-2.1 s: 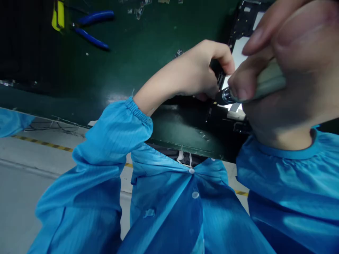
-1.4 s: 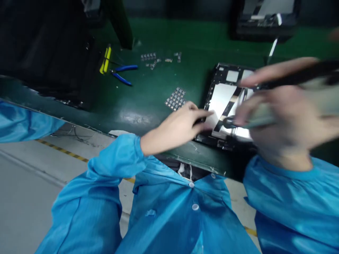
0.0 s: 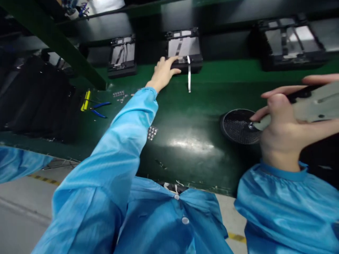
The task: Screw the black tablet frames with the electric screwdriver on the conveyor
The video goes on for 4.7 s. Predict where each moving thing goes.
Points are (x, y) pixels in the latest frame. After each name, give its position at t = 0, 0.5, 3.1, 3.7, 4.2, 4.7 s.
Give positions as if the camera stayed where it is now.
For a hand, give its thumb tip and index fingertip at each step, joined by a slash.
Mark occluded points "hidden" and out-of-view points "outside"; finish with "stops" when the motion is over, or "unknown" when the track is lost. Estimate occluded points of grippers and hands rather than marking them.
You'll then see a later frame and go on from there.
pale green electric screwdriver: (310, 109) (332, 99) hidden hidden hidden hidden
black tablet frame: (184, 51) (187, 96) (177, 124) (178, 122) (175, 123) (178, 137)
left hand: (192, 74)/(187, 55) (162, 122)/(168, 100) (168, 135)/(172, 130) (168, 137)/(168, 127) (170, 138)/(167, 127) (168, 137)/(163, 126)
right hand: (275, 98)/(303, 84) (285, 91)/(307, 80) unknown

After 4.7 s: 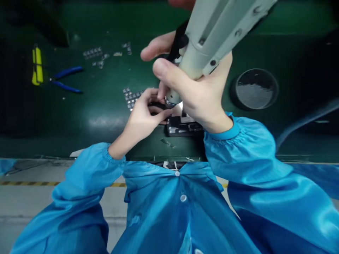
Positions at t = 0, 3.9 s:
black tablet frame: (186, 109) outside
left hand: (173, 112)/(165, 98) (187, 20)/outside

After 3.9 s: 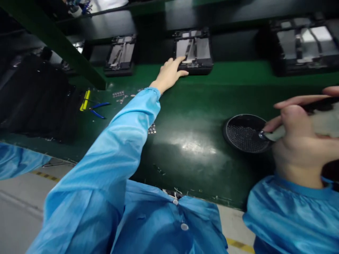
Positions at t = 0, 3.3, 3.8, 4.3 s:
black tablet frame: (193, 51) (181, 130) (181, 130) (190, 131)
left hand: (189, 73)/(185, 57) (170, 148)/(170, 133) stops

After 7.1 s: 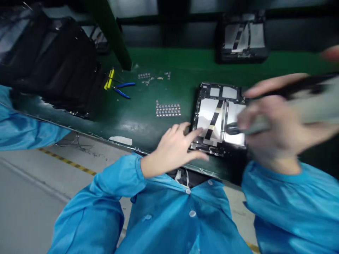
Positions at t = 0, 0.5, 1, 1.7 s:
black tablet frame: (221, 119) (198, 71) (154, 29) (154, 29)
black tablet frame: (244, 39) (244, 39) (244, 39) (234, 115)
left hand: (201, 145)/(200, 129) (172, 68)/(169, 63) (210, 61)/(208, 41) (184, 145)/(194, 122)

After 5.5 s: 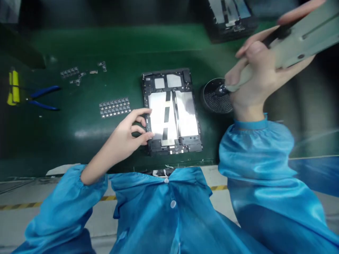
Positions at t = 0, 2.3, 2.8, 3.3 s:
pale green electric screwdriver: (291, 44) hidden hidden (301, 53)
black tablet frame: (172, 111) hidden (130, 46) outside
black tablet frame: (230, 14) (230, 14) (230, 14) (192, 6)

